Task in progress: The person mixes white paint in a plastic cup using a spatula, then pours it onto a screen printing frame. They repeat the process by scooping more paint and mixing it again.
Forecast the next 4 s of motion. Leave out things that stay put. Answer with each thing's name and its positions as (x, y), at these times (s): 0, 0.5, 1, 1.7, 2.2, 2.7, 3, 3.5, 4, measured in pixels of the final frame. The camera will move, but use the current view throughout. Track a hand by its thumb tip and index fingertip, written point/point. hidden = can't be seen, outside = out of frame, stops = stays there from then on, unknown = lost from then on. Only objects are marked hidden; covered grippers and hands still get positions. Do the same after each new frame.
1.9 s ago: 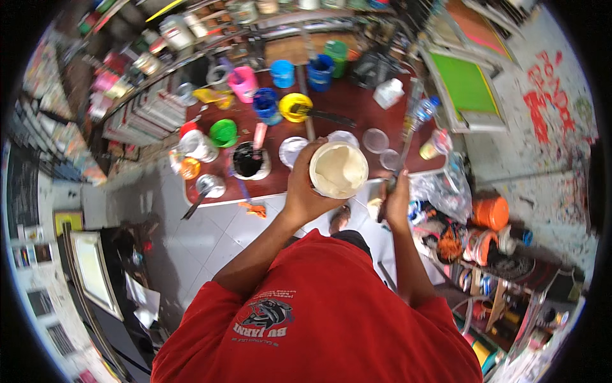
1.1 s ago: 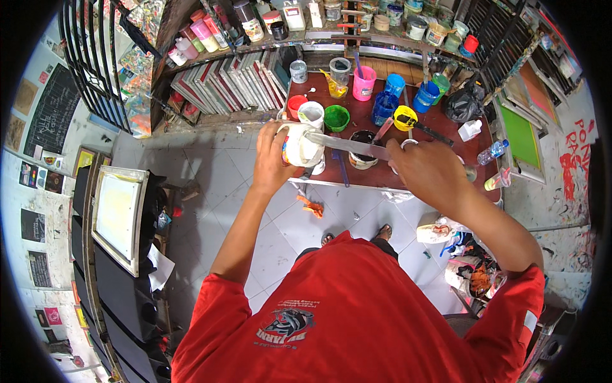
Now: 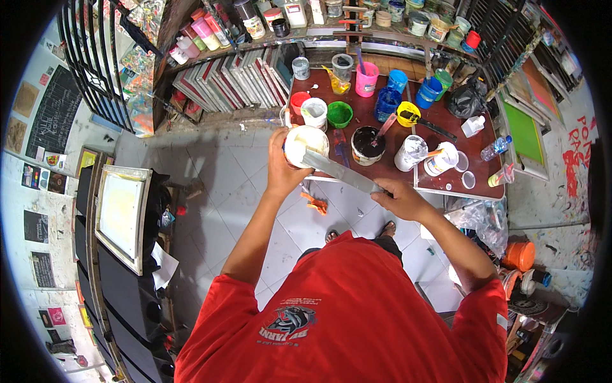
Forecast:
white paint tub: (306, 146) (289, 154) (269, 164) (260, 174) (260, 177) stops
long metal spatula: (344, 174) (357, 158) (349, 160) (345, 157) (346, 163) (344, 168) (343, 173) (345, 178) (340, 178)
left hand: (315, 162)/(289, 131) (302, 168)/(275, 145) (284, 175)/(255, 158) (274, 185)/(246, 170) (275, 188)/(246, 173) (272, 195)/(244, 181) (275, 197)/(246, 182) (274, 195)/(245, 179) (273, 193)/(244, 177)
right hand: (372, 198)/(370, 192) (384, 177)/(386, 168) (375, 181)/(369, 165) (371, 180)/(364, 165) (367, 181)/(360, 167) (365, 189)/(360, 173) (363, 195)/(356, 180) (365, 203)/(357, 186) (363, 206)/(355, 188)

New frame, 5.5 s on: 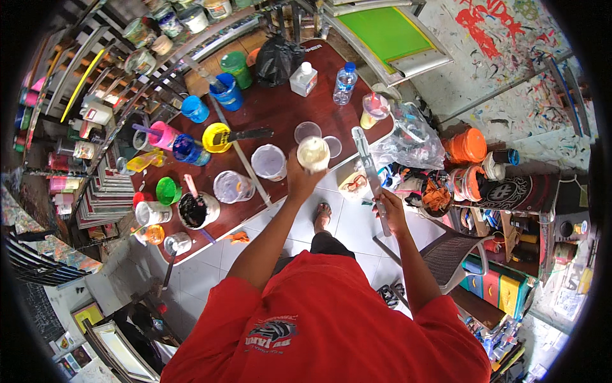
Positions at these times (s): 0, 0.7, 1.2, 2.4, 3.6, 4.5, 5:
white paint tub: (313, 154) (329, 117) (336, 121) stops
long metal spatula: (371, 178) (362, 154) (375, 167) (377, 195) (307, 128) (320, 148) (320, 148)
small clear round lid: (332, 146) (332, 146) (331, 144) (337, 115) stops
square translucent bottle: (304, 80) (304, 80) (304, 80) (304, 80) (304, 80) (302, 82) (231, 216)
left hand: (326, 170)/(304, 147) (337, 131)/(319, 112) (341, 147)/(319, 124) (340, 129)/(325, 107) (280, 292)/(263, 288) (294, 245)/(274, 229) (261, 230)/(212, 200)
right hand: (382, 195)/(374, 193) (373, 167)/(367, 162) (384, 185)/(378, 178) (384, 210)/(380, 203) (312, 130)/(312, 112) (315, 69)/(306, 67) (236, 216)/(219, 210)

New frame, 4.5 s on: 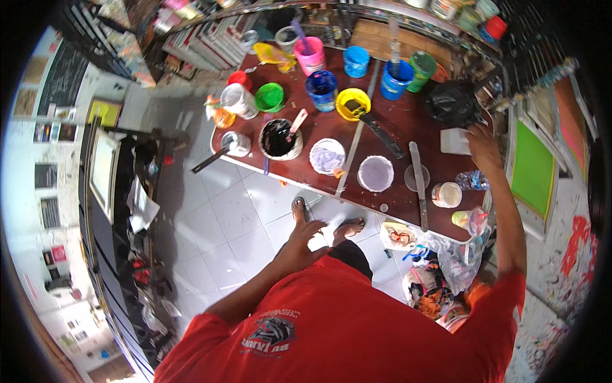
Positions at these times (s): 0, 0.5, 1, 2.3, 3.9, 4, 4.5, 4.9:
square translucent bottle: (455, 142) (312, 207) (188, 207) (168, 149) (186, 140) (186, 142) stops
white bottle cap: hidden hidden (189, 200) (203, 140) (227, 135) (238, 137) (246, 136) (242, 132)
left hand: (327, 251)/(326, 225) (328, 234)/(318, 173) (197, 225)/(185, 193) (172, 162)/(160, 136) (189, 154)/(178, 130) (190, 155)/(178, 133) (188, 159)/(176, 138) (190, 160)/(179, 139)
right hand: (473, 145)/(469, 135) (329, 217)/(320, 197) (180, 211)/(181, 193) (198, 150)/(199, 133) (221, 143)/(224, 127) (236, 144)/(236, 130) (247, 142)/(243, 131) (238, 139)/(239, 127)

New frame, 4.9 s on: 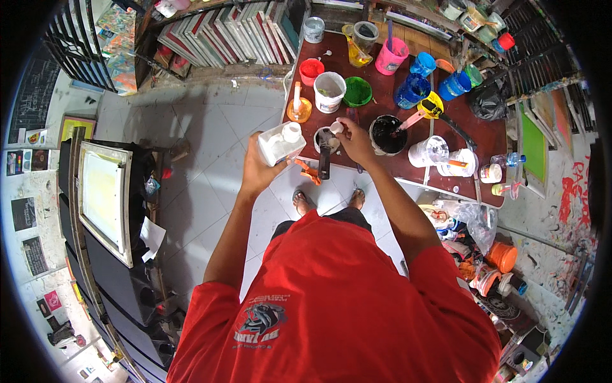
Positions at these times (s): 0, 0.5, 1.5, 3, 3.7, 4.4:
square translucent bottle: (281, 144) (283, 142) (274, 142) (289, 135) (324, 117) (451, 148)
white bottle cap: (337, 127) (341, 124) (386, 127) hidden (427, 118) hidden
left hand: (289, 163)/(267, 134) (291, 161)/(268, 133) (286, 160)/(262, 133) (301, 153)/(277, 126) (336, 141)/(316, 102) (456, 173)/(465, 135)
right hand: (340, 135)/(338, 121) (341, 132)/(340, 118) (389, 139)/(394, 123) (448, 148)/(443, 142) (448, 132)/(441, 119) (484, 160)/(492, 154)

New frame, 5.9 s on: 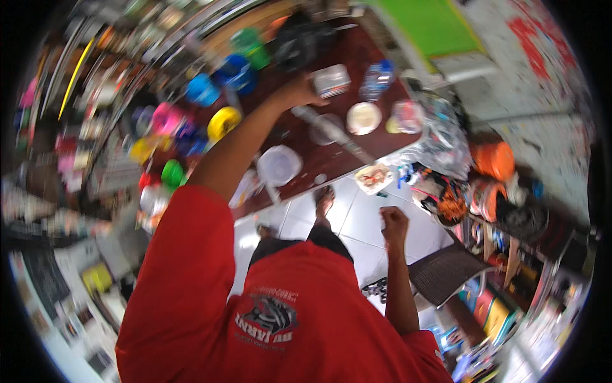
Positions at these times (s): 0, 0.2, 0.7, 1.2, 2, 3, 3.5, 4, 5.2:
plastic mixing cup of gray paint: (183, 229) (183, 229) (183, 229) (183, 228) (178, 240) (172, 253) (150, 267) (152, 276) (140, 294)
black-handled spatula: (174, 257) (174, 257) (174, 257) (169, 252) (138, 257) (130, 281) (121, 292) (112, 319) (115, 333)
left hand: (330, 110)/(322, 79) (277, 152)/(267, 126) (213, 251)/(196, 246) (204, 230)/(185, 219) (200, 239)/(180, 224) (195, 251)/(175, 236) (173, 259)/(151, 249) (174, 268)/(152, 254) (154, 279)/(135, 271)
right hand: (382, 210)/(381, 213) (370, 208)/(370, 221) (188, 279)/(168, 263) (164, 256)/(166, 254) (129, 258)/(135, 258) (122, 284)/(130, 282) (109, 291)/(121, 293) (108, 325)/(118, 322) (111, 339)/(115, 334)

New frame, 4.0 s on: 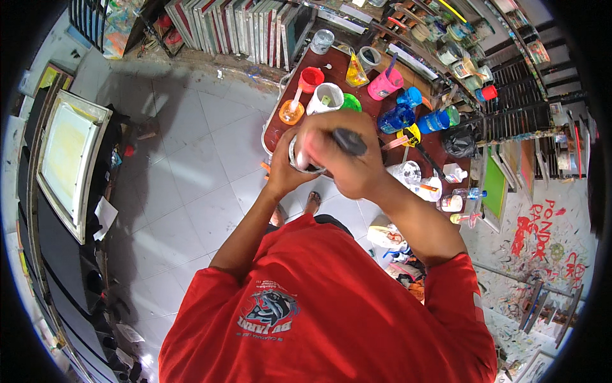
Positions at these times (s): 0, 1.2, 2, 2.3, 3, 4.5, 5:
plastic mixing cup of gray paint: (302, 155) (265, 154) (262, 146) (258, 144) (270, 130) (261, 127) (262, 107)
black-handled spatula: (339, 143) (313, 173) (344, 156) (334, 152) (377, 129) (368, 147) (365, 221)
left hand: (320, 173)/(302, 134) (293, 158)/(262, 121) (288, 151)/(264, 116) (288, 142)/(264, 106) (282, 138)/(253, 105) (281, 131)/(241, 95) (274, 120)/(237, 84)
right hand: (301, 135)/(301, 157) (272, 171)/(272, 171) (282, 142)/(271, 149) (270, 150)/(257, 149) (326, 114)/(291, 125) (308, 130)/(277, 135) (288, 279)/(288, 253)

